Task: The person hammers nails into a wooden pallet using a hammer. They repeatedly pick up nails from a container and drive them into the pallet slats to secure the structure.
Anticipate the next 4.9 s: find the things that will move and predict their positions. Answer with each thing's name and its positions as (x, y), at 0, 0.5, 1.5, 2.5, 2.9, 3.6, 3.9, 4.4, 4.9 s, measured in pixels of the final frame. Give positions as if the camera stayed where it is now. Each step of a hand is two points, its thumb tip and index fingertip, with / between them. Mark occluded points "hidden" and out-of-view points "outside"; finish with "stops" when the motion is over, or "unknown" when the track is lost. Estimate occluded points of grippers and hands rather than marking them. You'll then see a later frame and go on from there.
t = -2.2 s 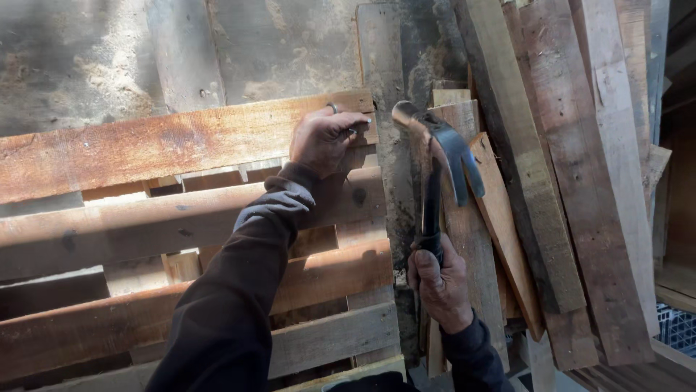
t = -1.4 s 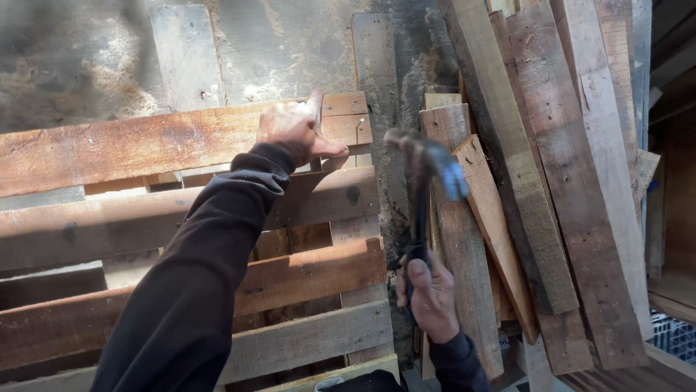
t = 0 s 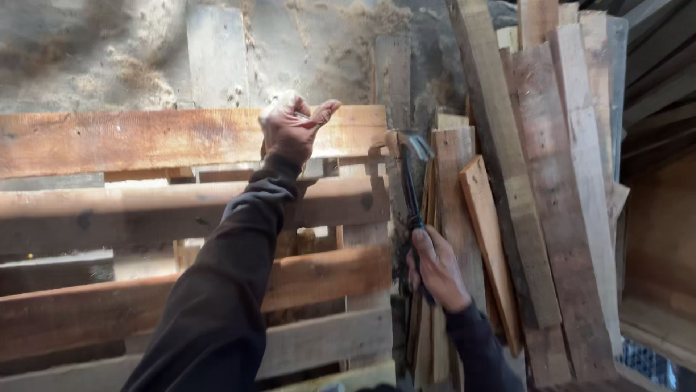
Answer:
claw hammer with black grip: (413, 207) (404, 193) (404, 206) (553, 233) (421, 171) (558, 194) (405, 193) (429, 378) outside
bunch of metal nails: hidden (301, 111) hidden hidden hidden hidden hidden (281, 234) (311, 385)
left hand: (333, 100)/(309, 106) (302, 91)/(316, 103) (351, 128)/(351, 120) (290, 79)/(284, 76) (278, 83)/(275, 68) (268, 71)/(278, 72) (271, 64)/(284, 75) (280, 209)/(297, 202) (313, 357)/(330, 348)
right hand: (415, 226)/(409, 234) (403, 222)/(397, 234) (403, 242)/(397, 253) (523, 308)/(469, 252) (430, 215)/(420, 230) (447, 243)/(439, 224) (400, 231)/(398, 239) outside outside

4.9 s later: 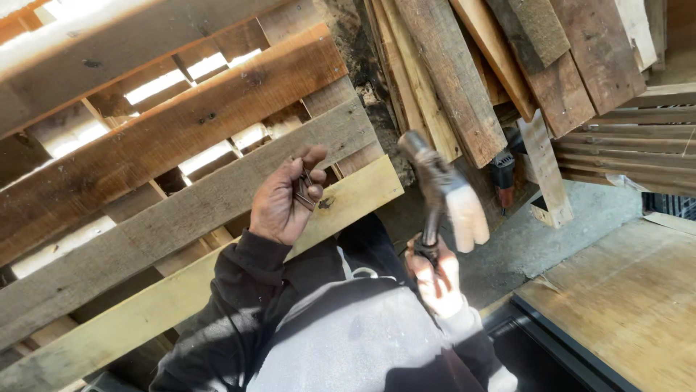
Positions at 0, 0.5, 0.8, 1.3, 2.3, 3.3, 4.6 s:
claw hammer with black grip: (434, 212) (441, 206) (428, 207) (435, 209) outside hidden (423, 198)
bunch of metal nails: (303, 189) (349, 207) (360, 209) (346, 198) (318, 173) hidden hidden
left hand: (293, 163)/(307, 151) (332, 192)/(349, 187) (355, 191)/(362, 190) (384, 167)/(379, 160) (322, 163)/(312, 161) (309, 162)/(310, 155) (366, 179)/(362, 170)
right hand: (411, 253)/(412, 248) (437, 250)/(435, 244) (439, 243)/(440, 247) (448, 249)/(445, 249) (637, 299)/(600, 270) outside (435, 238)/(437, 241)

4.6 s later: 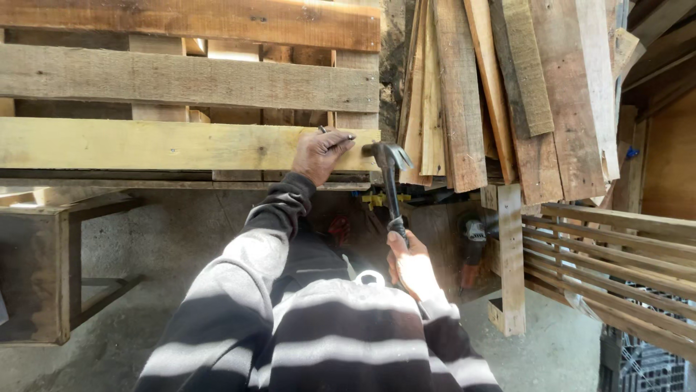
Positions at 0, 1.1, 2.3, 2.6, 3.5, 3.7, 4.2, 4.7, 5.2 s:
claw hammer with black grip: (391, 196) (580, 242) (421, 173) (391, 182) (237, 92) (224, 112) (151, 8) outside outside
bunch of metal nails: hidden (283, 102) (283, 99) (282, 94) (161, 147) (116, 99) outside outside hidden
left hand: (352, 145)/(351, 136) (289, 92)/(290, 89) (286, 91)/(285, 89) (288, 83)/(290, 84) (149, 148)/(162, 139) (54, 97)/(74, 97) outside outside outside
right hand: (387, 236)/(388, 244) (565, 277)/(495, 238) (405, 211)/(398, 216) (390, 226)/(390, 229) (237, 142)/(244, 155) (217, 149)/(223, 166) (138, 56)/(153, 63) outside outside

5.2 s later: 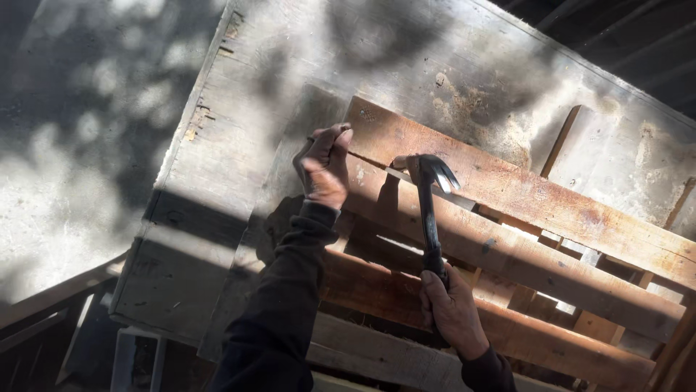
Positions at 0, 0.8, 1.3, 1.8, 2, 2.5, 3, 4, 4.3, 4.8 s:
claw hammer with black grip: (430, 226) (466, 193) (681, 372) outside (438, 164) (416, 181) (407, 217) (453, 371) (465, 380) (431, 372)
left hand: (347, 130)/(345, 124) (305, 138)/(282, 103) (295, 133)/(271, 107) (294, 133)/(267, 108) (292, 124)/(270, 103) (269, 111)/(258, 90) (293, 122)/(287, 96) (431, 243)/(419, 211) (401, 284)/(402, 267) outside/(405, 386)
right hand: (423, 273)/(421, 277) (423, 256)/(421, 242) (603, 382)/(554, 282) (552, 300)/(517, 257) (468, 232)/(447, 238) (431, 224)/(428, 240) (416, 252)/(408, 261) outside outside outside/(398, 391)

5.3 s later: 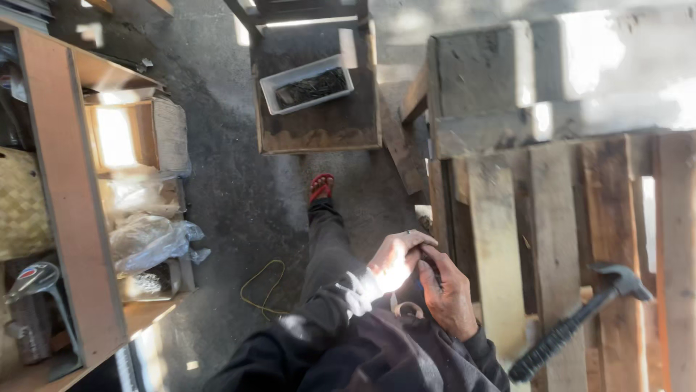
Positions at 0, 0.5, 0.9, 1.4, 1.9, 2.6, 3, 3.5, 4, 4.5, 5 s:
bunch of metal nails: hidden hidden hidden hidden hidden (295, 73) (293, 69) (290, 63) (280, 74) (282, 79) (294, 80)
left hand: (417, 249)/(433, 240) (308, 116)/(310, 107) (300, 66)/(299, 60) (286, 55)/(285, 53) (287, 31)/(292, 45) (253, 66)/(281, 68) (268, 43)/(285, 60) (262, 36)/(285, 49) (254, 57)/(275, 61) (270, 54)/(271, 43) (281, 47)/(296, 59)
right hand: (423, 266)/(424, 249) (311, 120)/(311, 112) (314, 60)/(307, 52) (301, 80)/(297, 65) (293, 68)/(298, 64) (302, 66)/(305, 67) (303, 53)/(303, 58) (288, 53)/(289, 58) (307, 64)/(302, 63) (298, 72)/(304, 70) (306, 76)/(307, 75)

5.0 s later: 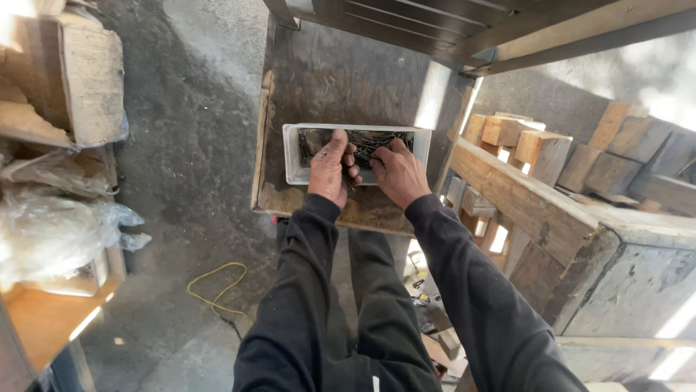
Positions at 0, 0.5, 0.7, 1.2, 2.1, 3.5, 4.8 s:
bunch of metal nails: (348, 174) (353, 163) (356, 162) (376, 314) outside outside hidden
left hand: (342, 108)/(359, 131) (319, 102)/(358, 125) (323, 91)/(363, 121) (400, 239)/(411, 294) outside outside outside
right hand: (364, 154)/(366, 149) (365, 162)/(363, 153) (366, 181)/(370, 147) (432, 338)/(441, 329) outside outside outside

